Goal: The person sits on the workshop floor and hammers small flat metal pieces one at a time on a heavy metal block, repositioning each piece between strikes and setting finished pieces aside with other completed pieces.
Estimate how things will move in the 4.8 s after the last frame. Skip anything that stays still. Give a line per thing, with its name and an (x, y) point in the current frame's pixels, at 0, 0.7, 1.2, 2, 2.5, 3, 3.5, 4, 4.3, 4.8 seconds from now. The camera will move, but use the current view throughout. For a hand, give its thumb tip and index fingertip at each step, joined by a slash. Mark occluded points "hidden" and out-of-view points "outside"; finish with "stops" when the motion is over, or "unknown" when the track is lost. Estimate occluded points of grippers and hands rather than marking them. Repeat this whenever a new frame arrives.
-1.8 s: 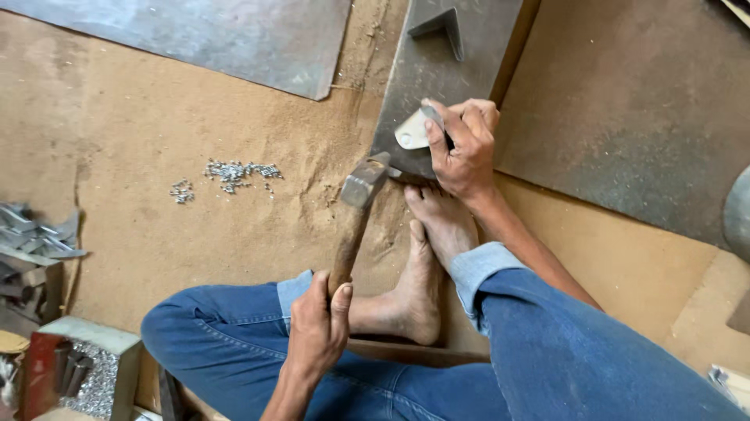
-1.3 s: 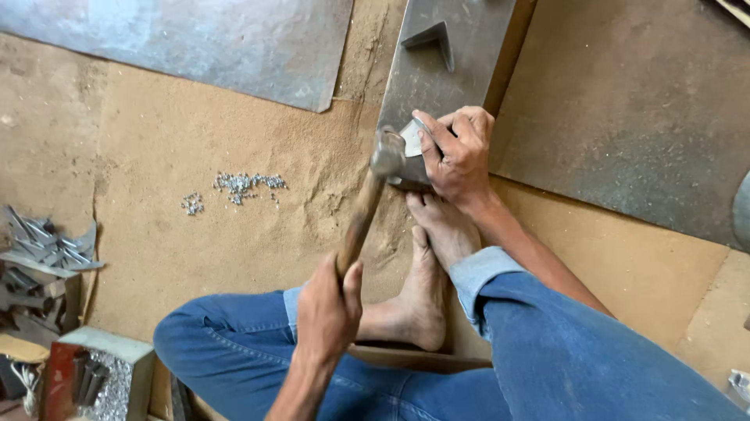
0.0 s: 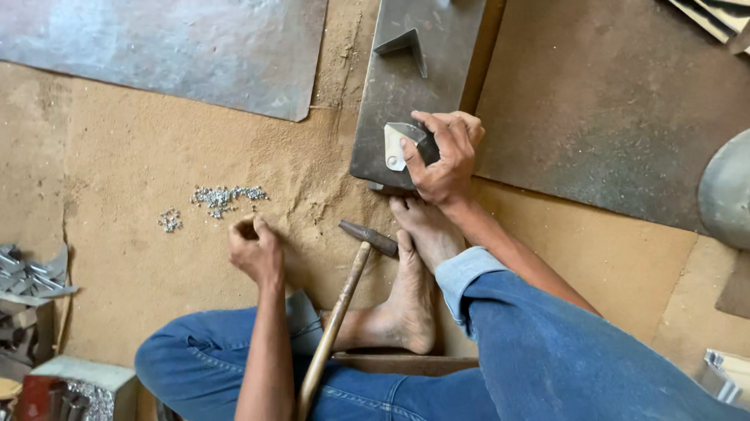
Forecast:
wooden-handled hammer: (348, 292) (348, 292) (356, 268) (347, 217) (336, 231) (328, 268) (321, 246) (327, 301) stops
bent metal bracket: (408, 46) (408, 46) (408, 46) (408, 46) (408, 46) (408, 46) (408, 46) (408, 46) (408, 46) (421, 111)
left hand: (258, 219)/(256, 220) (381, 192)/(366, 164) (351, 312)/(348, 315) (345, 261)/(330, 262) (328, 274)/(317, 272) (332, 317)/(315, 306) (328, 294)/(319, 295) (271, 228)/(264, 224) (255, 210)/(250, 210) (378, 177)/(372, 171)
right hand: (405, 139)/(418, 116) (419, 132)/(428, 114) (403, 140)/(403, 119) (401, 142)/(397, 122) (403, 140)/(399, 125) (407, 130)/(409, 117) (430, 135)/(428, 117) (404, 212)/(403, 208) (400, 172)/(401, 139) (436, 111)/(444, 102)

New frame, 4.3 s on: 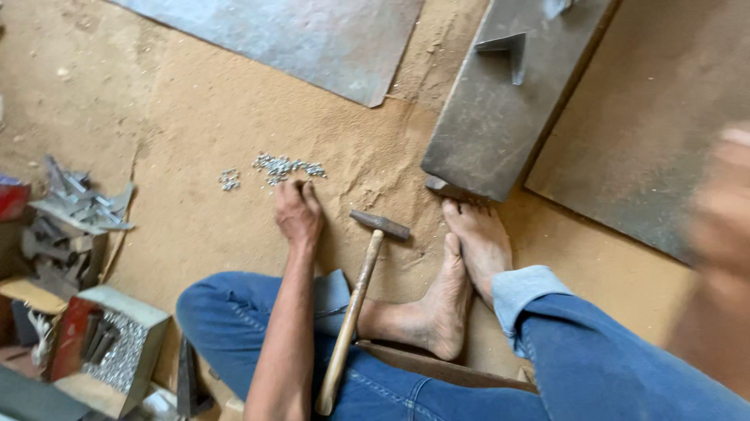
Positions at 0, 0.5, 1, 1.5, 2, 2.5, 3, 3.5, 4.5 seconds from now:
wooden-handled hammer: (362, 287) (362, 287) (364, 282) (404, 236) (380, 227) (367, 284) (365, 282) (363, 281) (388, 218)
bent metal bracket: (510, 50) (497, 119) (469, 146) (459, 149) (461, 151) (483, 141) (490, 137) (470, 146) (458, 152)
left hand: (304, 185)/(299, 185) (440, 176)/(435, 169) (367, 305)/(360, 283) (396, 268)/(384, 259) (363, 273)/(349, 267) (310, 183)/(307, 180) (424, 185)/(420, 176) (370, 302)/(362, 277) (366, 262)/(351, 254)
right hand: (471, 174)/(477, 143) (513, 121)/(523, 113) (478, 148)/(481, 130) (470, 147)/(469, 131) (476, 153)/(470, 140) (499, 142)/(521, 130) (499, 138)/(511, 126) (481, 149)/(484, 130) (469, 149)/(465, 133)

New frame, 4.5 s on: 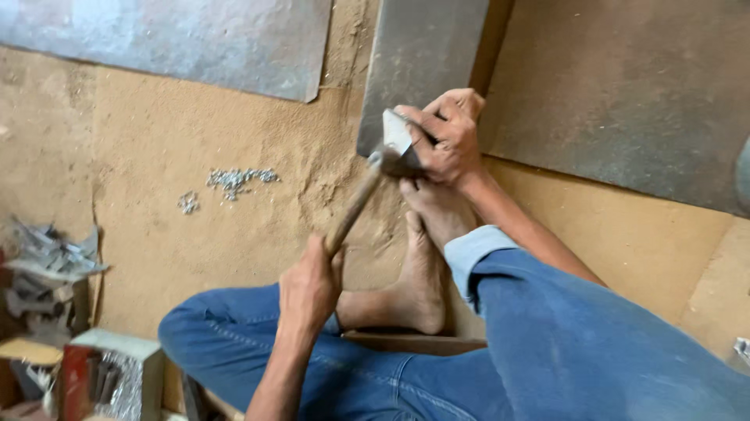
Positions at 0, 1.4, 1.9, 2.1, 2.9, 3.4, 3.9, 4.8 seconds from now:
wooden-handled hammer: (355, 208) (336, 264) (336, 264) (336, 264) (356, 263) (363, 222) (348, 218) (339, 247)
bent metal bracket: hidden outside outside (454, 64) (404, 120) (406, 115) (405, 113) (417, 111)
left hand: (339, 256)/(323, 252) (293, 183)/(263, 175) (267, 193)/(267, 193) (314, 188)/(309, 185) (353, 296)/(359, 275) (357, 264)/(335, 244) (328, 253)/(306, 247) (279, 152)/(275, 146)
right hand: (408, 125)/(399, 110) (444, 0)/outside (429, 4)/outside (428, 65)/(454, 37) (409, 113)/(408, 96) (410, 117)/(405, 98) (406, 119)/(402, 98) (425, 110)/(428, 99)

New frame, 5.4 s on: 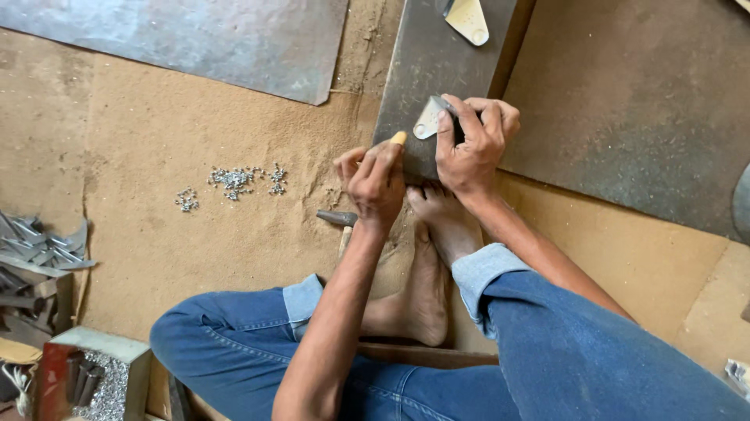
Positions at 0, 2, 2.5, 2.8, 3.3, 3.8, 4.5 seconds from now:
wooden-handled hammer: (346, 239) (346, 239) (346, 239) (346, 239) (346, 239) (363, 262) (381, 296)
bent metal bracket: hidden hidden (464, 18) (465, 38) (443, 132) (414, 135) (412, 134)
right hand: (442, 116)/(446, 98) outside (442, 26)/outside (449, 53)/(483, 21) (450, 127)/(456, 112) (425, 129)/(421, 111) (423, 127)/(415, 109)

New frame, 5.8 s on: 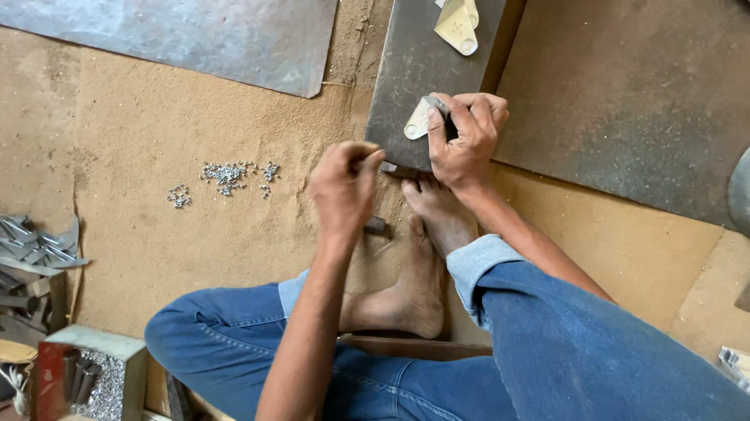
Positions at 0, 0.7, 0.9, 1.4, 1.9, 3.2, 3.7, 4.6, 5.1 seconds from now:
wooden-handled hammer: (373, 226) (356, 256) (363, 280) (344, 262) (339, 282) (338, 251) stops
bent metal bracket: (423, 117) (402, 131) (401, 133) (401, 132) hidden hidden hidden hidden hidden
bent metal bracket: hidden hidden hidden hidden hidden (449, 58) (453, 52) (453, 73) (438, 75)
bent metal bracket: (456, 29) (456, 29) (456, 29) (456, 29) (456, 29) (447, 55) (450, 49) (451, 70) (437, 73)
left hand: (377, 155)/(368, 151) (357, 300)/(357, 284) (373, 278)/(362, 268) (340, 245)/(337, 247) (322, 271)/(311, 266) (351, 242)/(339, 224) (350, 256)/(340, 240) stops
right hand: (431, 111)/(436, 96) (412, 125)/(407, 108) (410, 127)/(403, 108) (412, 126)/(401, 110) (406, 193)/(410, 184) (428, 67)/(462, 33) (427, 65)/(461, 25) (441, 86)/(464, 48) (453, 80)/(462, 46)

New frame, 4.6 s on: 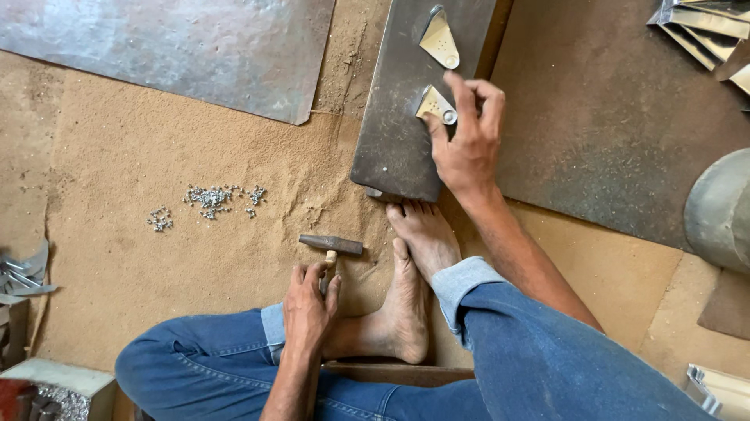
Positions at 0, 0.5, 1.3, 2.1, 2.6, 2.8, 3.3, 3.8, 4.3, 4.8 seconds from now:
wooden-handled hammer: (325, 278) (325, 278) (325, 278) (320, 302) (371, 264) (354, 225) (330, 273) (332, 302) (332, 302) (328, 288)
bent metal bracket: (436, 106) (422, 108) (411, 104) (408, 148) (395, 153) (398, 150) (410, 159) (409, 153) (418, 145) (398, 153)
bent metal bracket: (434, 104) (421, 106) (410, 94) (414, 93) stops
left hand: (336, 279)/(326, 265) (335, 278)/(327, 264) (335, 278)/(327, 264) (332, 314)/(319, 283) (358, 295)/(344, 278) (353, 269)/(336, 264) (334, 308)/(320, 308) (268, 201)/(262, 202) (365, 184)/(358, 174) (342, 291)/(326, 268)
right hand: (425, 118)/(445, 85) (436, 113)/(444, 83) (426, 114)/(426, 95) (418, 144)/(424, 133) (404, 154)/(404, 133) (405, 148)/(400, 131) (417, 154)/(409, 142) (415, 146)/(421, 140) (424, 142)/(427, 128) (409, 151)/(408, 133)

